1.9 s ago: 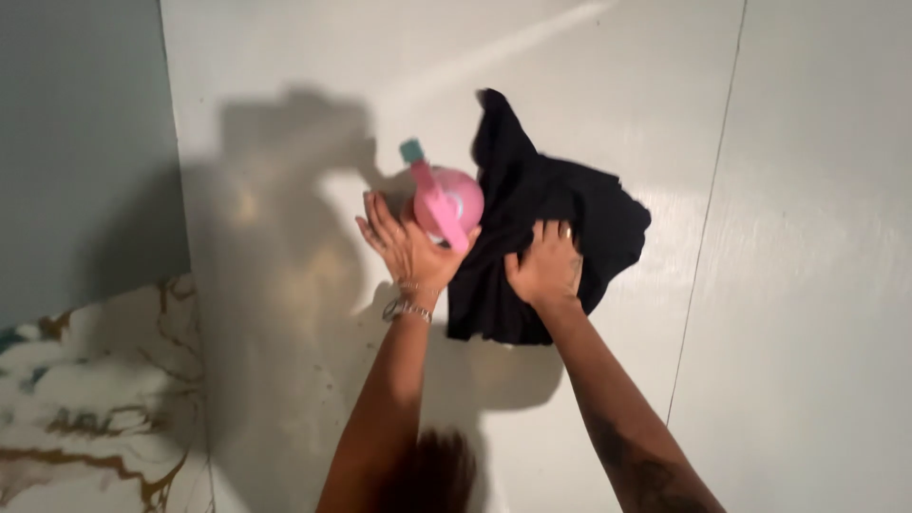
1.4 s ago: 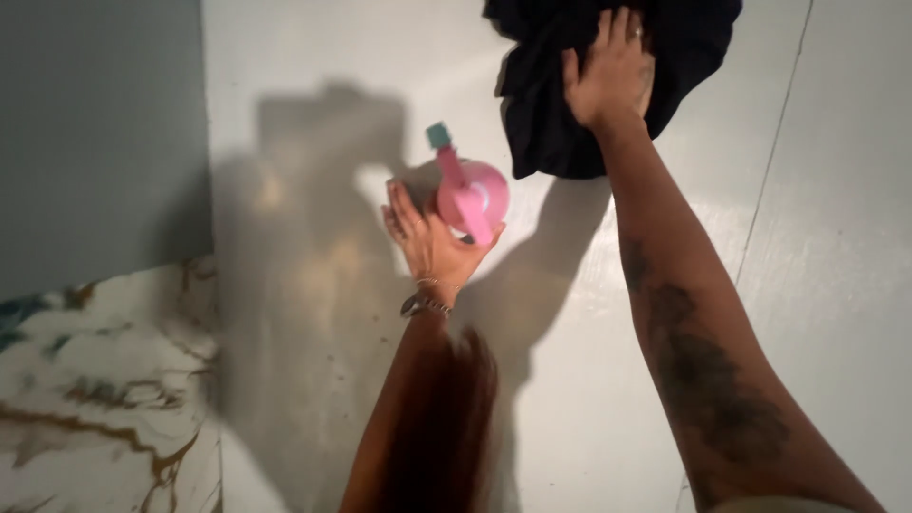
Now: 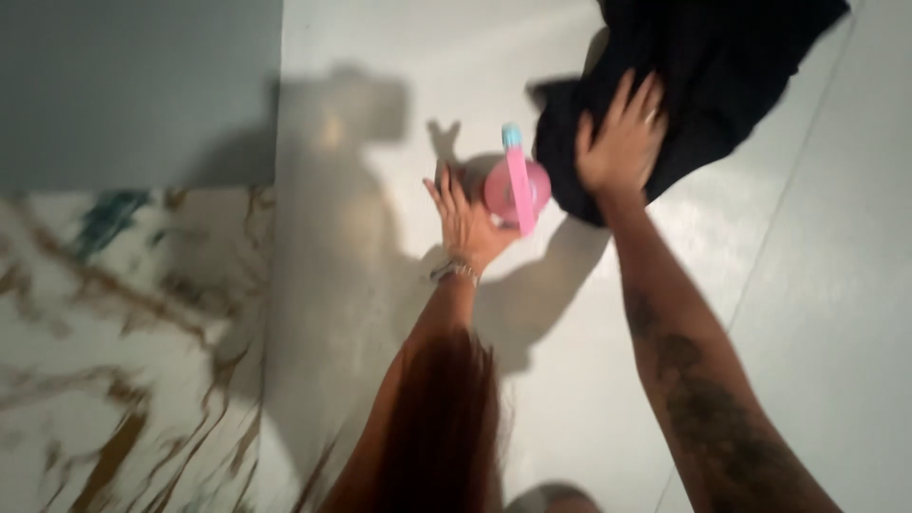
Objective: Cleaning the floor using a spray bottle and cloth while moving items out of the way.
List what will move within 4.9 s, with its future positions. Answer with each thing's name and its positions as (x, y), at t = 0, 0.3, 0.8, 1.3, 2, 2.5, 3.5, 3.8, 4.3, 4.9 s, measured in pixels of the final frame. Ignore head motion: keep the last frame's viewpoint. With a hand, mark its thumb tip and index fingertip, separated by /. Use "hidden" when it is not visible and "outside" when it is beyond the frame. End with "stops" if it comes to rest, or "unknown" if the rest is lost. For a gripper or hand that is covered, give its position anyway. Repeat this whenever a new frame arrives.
pink spray bottle: (517, 187) (512, 317) outside hidden outside outside hidden outside outside outside
black cloth: (670, 93) (637, 246) outside stops
left hand: (535, 231)/(478, 180) (535, 363)/(479, 321) outside outside outside outside outside outside outside outside
right hand: (588, 120)/(636, 74) (570, 347)/(574, 286) outside unknown

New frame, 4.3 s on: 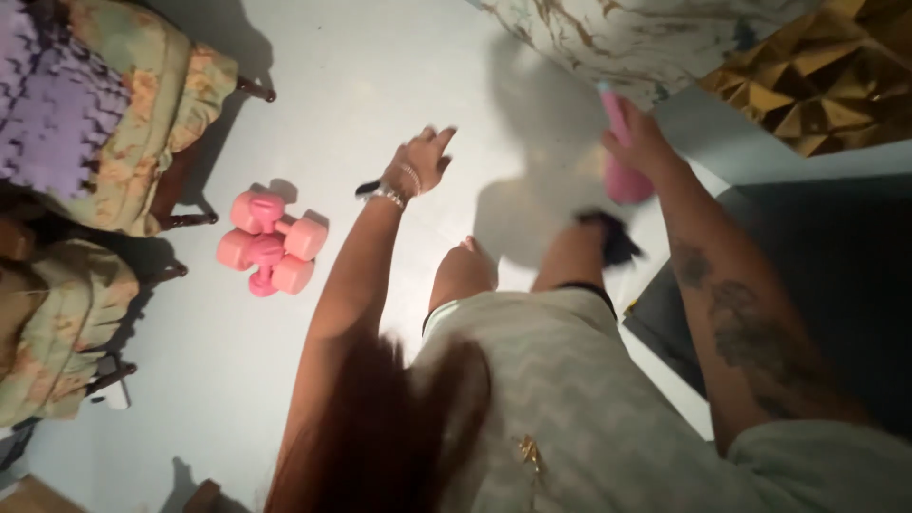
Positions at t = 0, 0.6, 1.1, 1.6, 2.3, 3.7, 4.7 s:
pink spray bottle: (624, 160) (615, 109) (663, 66) (549, 102) (343, 32) (344, 199) (194, 150)
left hand: (445, 157)/(451, 127) (440, 140)/(439, 111) (511, 140)/(495, 115) (392, 232)/(371, 225) (264, 197)/(245, 197) (443, 279)/(418, 316) (262, 193)/(239, 232)
right hand: (605, 131)/(615, 91) (581, 85)/(579, 49) (616, 67)/(600, 41) (496, 109)/(492, 106) (292, 44)/(287, 42) (352, 213)/(334, 234) (216, 170)/(212, 200)

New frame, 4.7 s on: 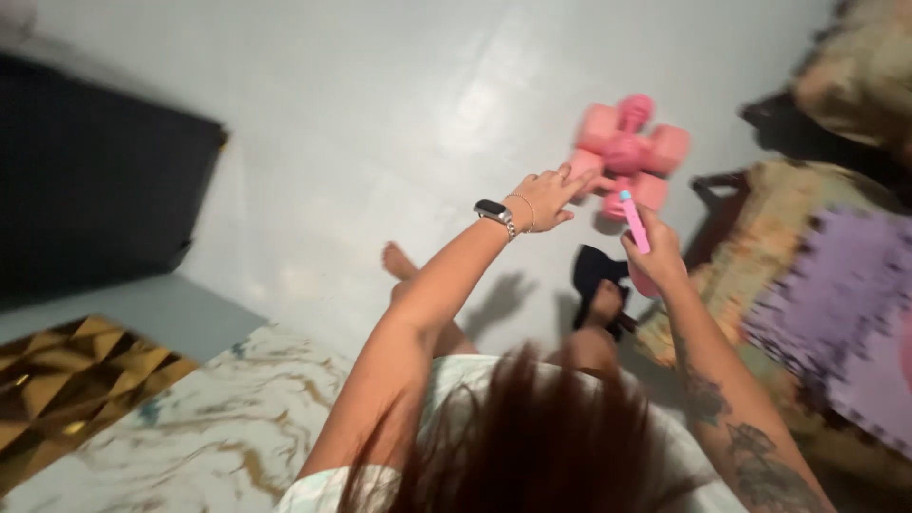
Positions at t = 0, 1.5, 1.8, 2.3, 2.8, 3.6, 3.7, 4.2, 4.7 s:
pink spray bottle: (644, 254) (449, 196) (465, 205) (374, 184) (382, 131) (149, 74) (142, 76) (232, 89) (369, 144)
left hand: (567, 214)/(592, 165) (337, 184)/(318, 130) (341, 195)/(321, 139) (281, 156)/(260, 88) (283, 116)/(263, 38) (125, 68)/outside (126, 75)/outside (193, 113)/(157, 43) (318, 213)/(257, 171)
right hand: (622, 234)/(632, 199) (427, 182)/(418, 147) (432, 186)/(422, 152) (345, 158)/(337, 118) (349, 101)/(338, 61) (112, 39)/outside (106, 43)/outside (189, 71)/(181, 32) (328, 155)/(297, 134)

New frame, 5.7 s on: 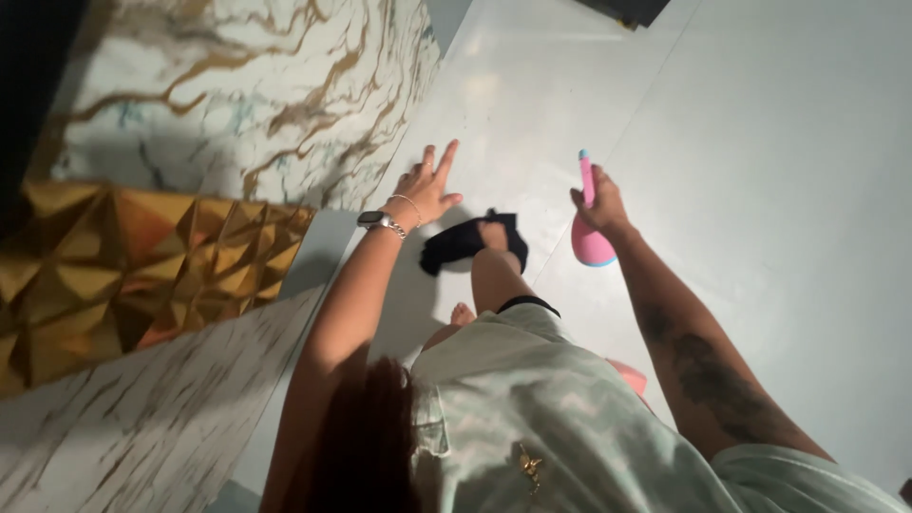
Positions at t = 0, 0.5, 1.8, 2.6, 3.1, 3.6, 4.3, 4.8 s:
pink spray bottle: (590, 231) (686, 62) (594, 294) (741, 208) (823, 222) (855, 282) (881, 78) outside
left hand: (461, 199)/(454, 139) outside (691, 130)/(716, 123) (782, 157)/(840, 162) (829, 160)/outside (846, 192)/outside (819, 0)/outside (854, 99)/outside
right hand: (573, 192)/(584, 168) (696, 23)/outside (643, 274)/(643, 277) (766, 187)/(803, 185) (841, 195)/(871, 188) (868, 254)/(903, 245) (894, 42)/outside outside

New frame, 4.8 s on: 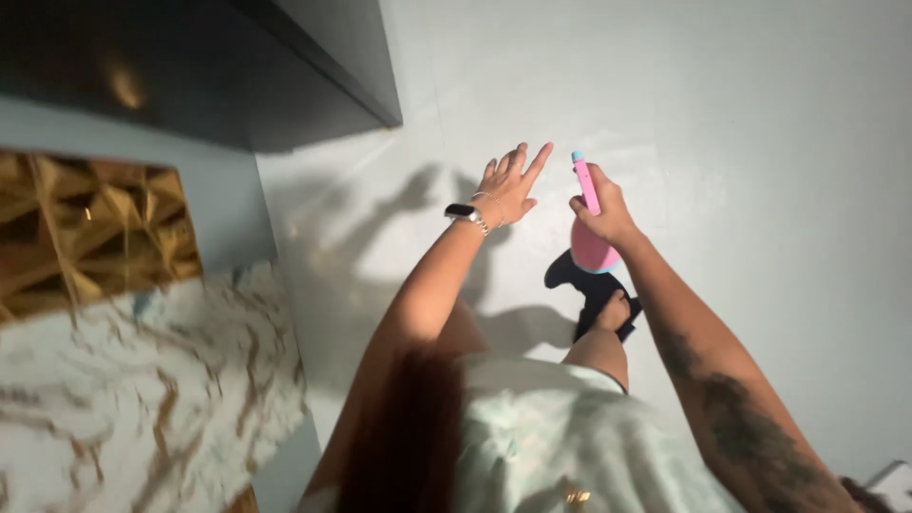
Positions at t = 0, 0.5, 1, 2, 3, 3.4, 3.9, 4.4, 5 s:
pink spray bottle: (591, 234) (596, 193) (485, 75) (500, 7) outside outside outside outside outside
left hand: (533, 206)/(549, 147) (523, 179)/(531, 112) (400, 65)/(402, 17) outside outside outside outside outside outside
right hand: (570, 201)/(574, 164) (569, 164)/(565, 129) (457, 34)/(453, 9) outside outside outside outside outside outside

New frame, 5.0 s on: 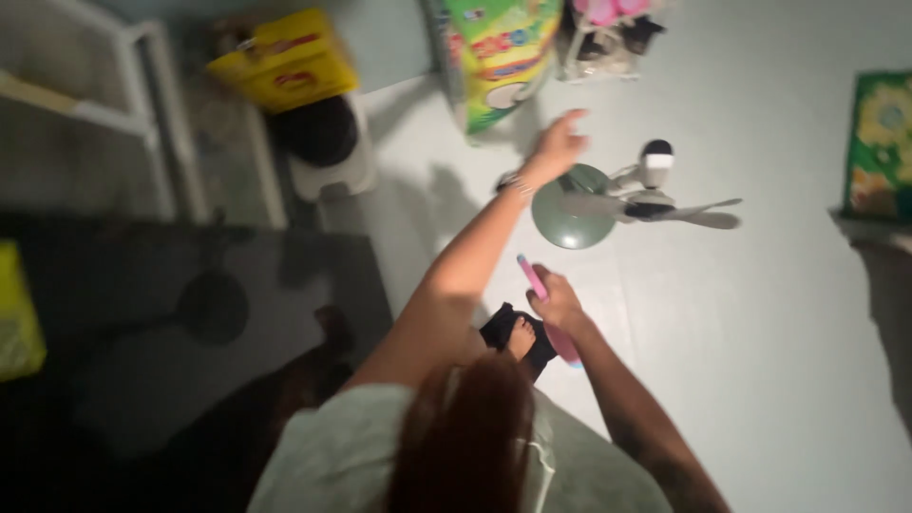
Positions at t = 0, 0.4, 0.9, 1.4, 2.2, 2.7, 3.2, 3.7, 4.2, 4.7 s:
pink spray bottle: (553, 321) (512, 303) (510, 341) (507, 384) (569, 446) (554, 405) (479, 321) (445, 196) (469, 219) (521, 192)
black cloth: (516, 339) (516, 339) (516, 339) (516, 339) (516, 339) (516, 339) (516, 339) (516, 339) (516, 339) (473, 251)
left hand: (579, 146)/(582, 117) (414, 270)/(408, 258) (419, 317)/(413, 303) (425, 355)/(419, 340) (458, 380)/(453, 366) (475, 358)/(462, 325) (423, 303)/(419, 263) (404, 207)/(395, 169) (441, 256)/(433, 235) (473, 262)/(457, 244)
right hand: (529, 292)/(529, 266) (478, 260)/(479, 252) (476, 300)/(477, 292) (474, 340)/(474, 329) (534, 399)/(538, 381) (520, 386)/(510, 357) (448, 302)/(438, 276) (417, 175)/(418, 143) (456, 193)/(477, 197) (517, 174)/(535, 178)

